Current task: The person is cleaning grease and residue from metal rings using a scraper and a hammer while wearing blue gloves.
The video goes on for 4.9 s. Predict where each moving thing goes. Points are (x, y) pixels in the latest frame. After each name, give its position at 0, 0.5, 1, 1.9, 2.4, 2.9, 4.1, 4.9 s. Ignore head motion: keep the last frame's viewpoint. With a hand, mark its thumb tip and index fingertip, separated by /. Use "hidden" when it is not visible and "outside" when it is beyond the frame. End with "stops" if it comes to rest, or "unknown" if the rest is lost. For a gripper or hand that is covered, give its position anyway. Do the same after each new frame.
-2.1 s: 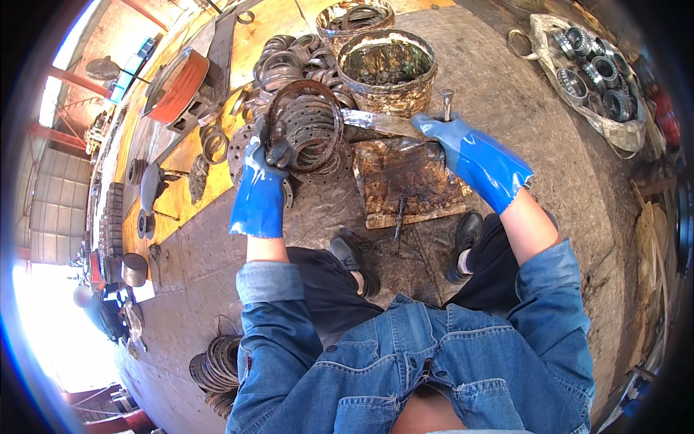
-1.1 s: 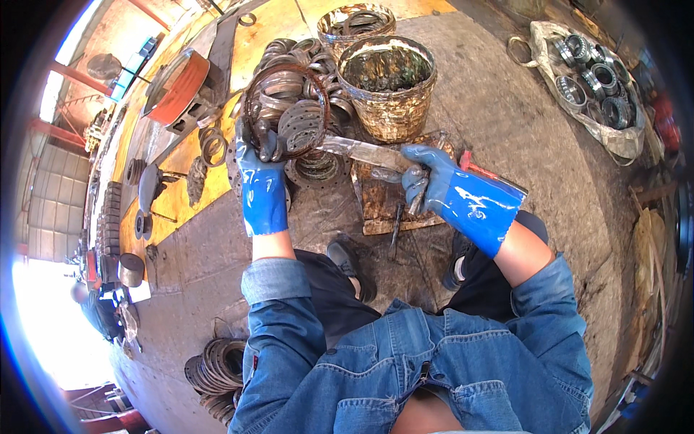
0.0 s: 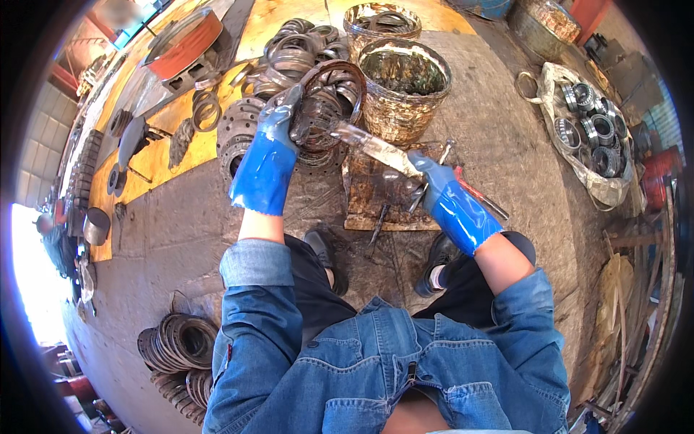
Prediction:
rusty metal ring: (326, 105) (302, 97) (302, 95) (349, 125) (380, 106) (344, 96) (316, 89) (322, 88)
flat metal scraper with steel punch: (380, 150) (374, 119) (420, 104) (384, 115) (401, 119) (388, 138) (374, 148) (369, 148)
left hand: (294, 97)/(311, 89) (269, 89)/(280, 81) (282, 83)/(285, 75) (332, 122)/(340, 127) (363, 129)/(360, 120) (318, 109)/(319, 101) (304, 108)/(301, 100) (314, 112)/(309, 103)
right hand: (410, 151)/(399, 155) (420, 131)/(394, 144) (432, 121)/(431, 112) (437, 126)/(418, 132) (429, 123)/(414, 125) (434, 139)/(424, 144) (388, 170)/(386, 170) (384, 170)/(384, 168)

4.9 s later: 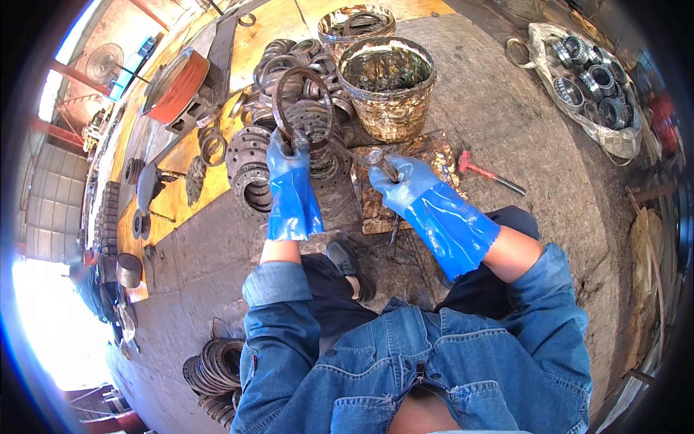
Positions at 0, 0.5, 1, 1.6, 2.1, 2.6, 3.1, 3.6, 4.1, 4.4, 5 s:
rusty metal ring: (304, 109) (309, 114) (319, 138) (328, 163) (339, 175) (352, 172) (341, 136) (340, 134) (332, 122) (336, 118) (361, 133)
flat metal scraper with steel punch: (358, 156) (370, 136) (385, 136) (392, 150) (390, 148) (364, 137) (347, 147) (392, 85) (461, 130) (386, 143) (391, 110)
left hand: (302, 133)/(296, 125) (300, 136)/(294, 127) (299, 146)/(297, 136) (287, 184)/(289, 163) (302, 174)/(306, 157) (318, 168)/(322, 153) (320, 147)/(318, 134) (326, 151)/(324, 141) (321, 139)/(316, 128) (324, 139)/(318, 127) (341, 148)/(342, 140)
right hand: (376, 176)/(378, 173) (393, 168)/(388, 142) (430, 164)/(401, 140) (445, 176)/(414, 155) (444, 165)/(418, 153) (420, 173)/(398, 150) (399, 194)/(371, 160) (405, 101)/(401, 100) (472, 113)/(461, 117) (427, 132)/(419, 135) (425, 100)/(417, 109)

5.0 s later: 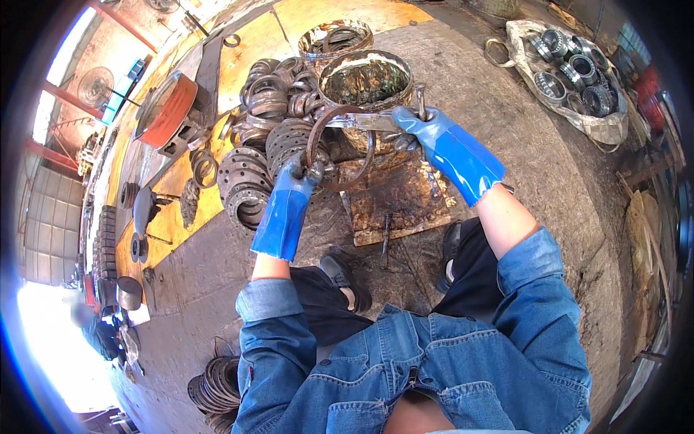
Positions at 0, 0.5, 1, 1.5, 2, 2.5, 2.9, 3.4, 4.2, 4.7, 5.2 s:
rusty metal ring: (340, 148) (334, 167) (326, 142) (304, 126) (270, 117) (288, 114) (288, 114) (276, 116) (286, 107) (274, 109) (268, 112)
flat metal scraper with steel punch: (367, 123) (358, 157) (370, 131) (334, 167) (387, 99) (414, 101) (424, 99) (394, 112) (421, 66) (390, 86) hidden
left hand: (322, 164)/(323, 156) (318, 178)/(313, 168) (306, 162)/(302, 150) (286, 151)/(278, 142) (253, 144)/(248, 141) (266, 140)/(259, 137) (265, 137)/(259, 135) (254, 141)/(248, 140) (255, 136)/(250, 137) (246, 134)/(242, 135) (241, 138)/(236, 141)
right hand: (398, 110)/(392, 119) (382, 168)/(370, 158) (399, 126)/(402, 137) (371, 162)/(356, 172) (397, 95)/(404, 97) (426, 109)/(442, 111) (440, 109)/(440, 108) (398, 137)/(398, 129) (413, 61)/(423, 66) (389, 66)/(390, 69) (351, 112)/(351, 116)

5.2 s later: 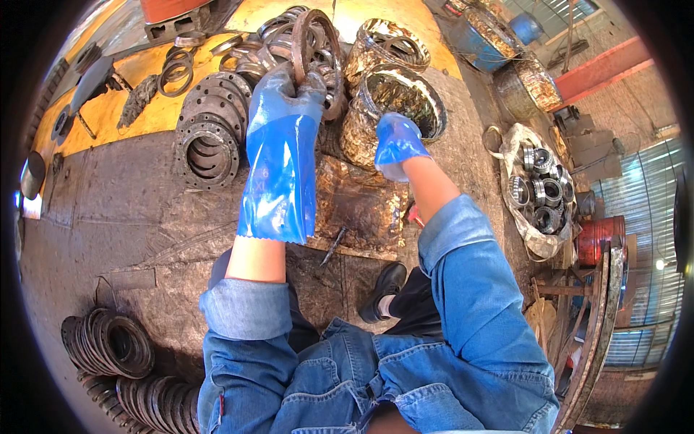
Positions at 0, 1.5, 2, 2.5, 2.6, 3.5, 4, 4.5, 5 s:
rusty metal ring: (319, 64) (421, 63) (409, 49) stops
flat metal scraper with steel punch: hidden (448, 69) (460, 47) (419, 129) (399, 154) (387, 128) (366, 157) (364, 166) (386, 135)
left hand: (323, 77)/(301, 73) (355, 129)/(353, 112) (337, 93)/(328, 82) (345, 77)/(377, 85) (352, 82)/(384, 89) (306, 77)/(363, 76) (267, 81)/(326, 69) (294, 73)/(356, 70) (336, 93)/(374, 100)
right hand: (385, 122)/(383, 125) (462, 69)/(452, 65) (478, 62)/(468, 60) (457, 177)/(437, 166) (437, 196)/(416, 176) (405, 200)/(403, 165) (386, 222)/(393, 183) (407, 223)/(407, 192) (416, 208)/(412, 169)

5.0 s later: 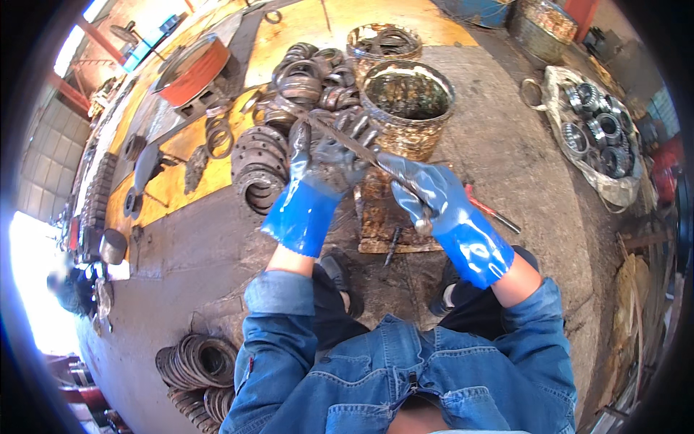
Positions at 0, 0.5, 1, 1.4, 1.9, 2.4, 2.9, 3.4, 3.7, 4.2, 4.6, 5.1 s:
flat metal scraper with steel punch: (347, 141) (451, 107) (473, 120) (434, 165) (367, 163) (362, 164) (342, 158) (309, 164) (316, 180) (338, 161) (310, 179) (337, 156)
left hand: (306, 124)/(342, 113) (254, 128)/(264, 117) (256, 122)/(267, 111) (242, 125)/(256, 117) (260, 246)/(267, 242) (277, 271)/(283, 265) (276, 272)/(282, 266) stops
right hand: (402, 193)/(387, 159) (466, 111)/(461, 114) (497, 130)/(490, 133) (460, 157)/(453, 163) (386, 170)/(385, 172) (385, 174)/(385, 177) (362, 164)/(365, 165) (323, 165)/(328, 165) (333, 176)/(340, 176) (358, 158)/(362, 159) (322, 174)/(329, 174) (348, 143)/(356, 140)

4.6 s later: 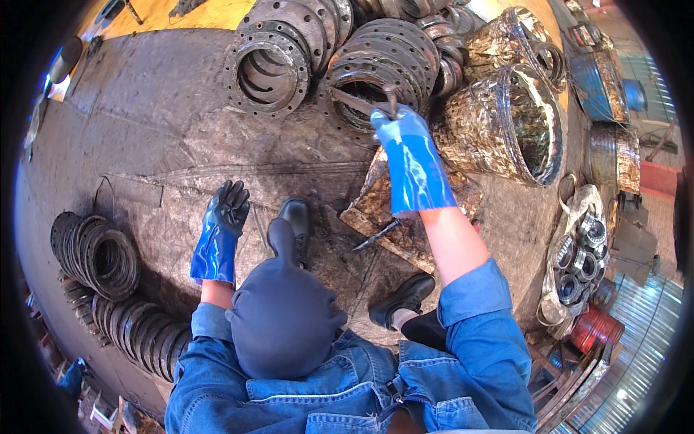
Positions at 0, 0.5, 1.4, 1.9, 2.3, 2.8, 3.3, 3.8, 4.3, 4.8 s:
flat metal scraper with steel punch: (355, 103) (419, 111) (374, 143) (534, 143) (485, 205) (434, 124) (408, 143) (382, 151) (419, 154) (426, 143)
right hand: (377, 113)/(382, 115) (451, 116)/(456, 117) (394, 156)/(394, 156) (541, 201)/(542, 183) (506, 245)/(506, 222) (457, 132)/(465, 126) (433, 151)/(439, 149) (401, 161)/(402, 158) (443, 172)/(442, 163) (466, 179)/(461, 173)

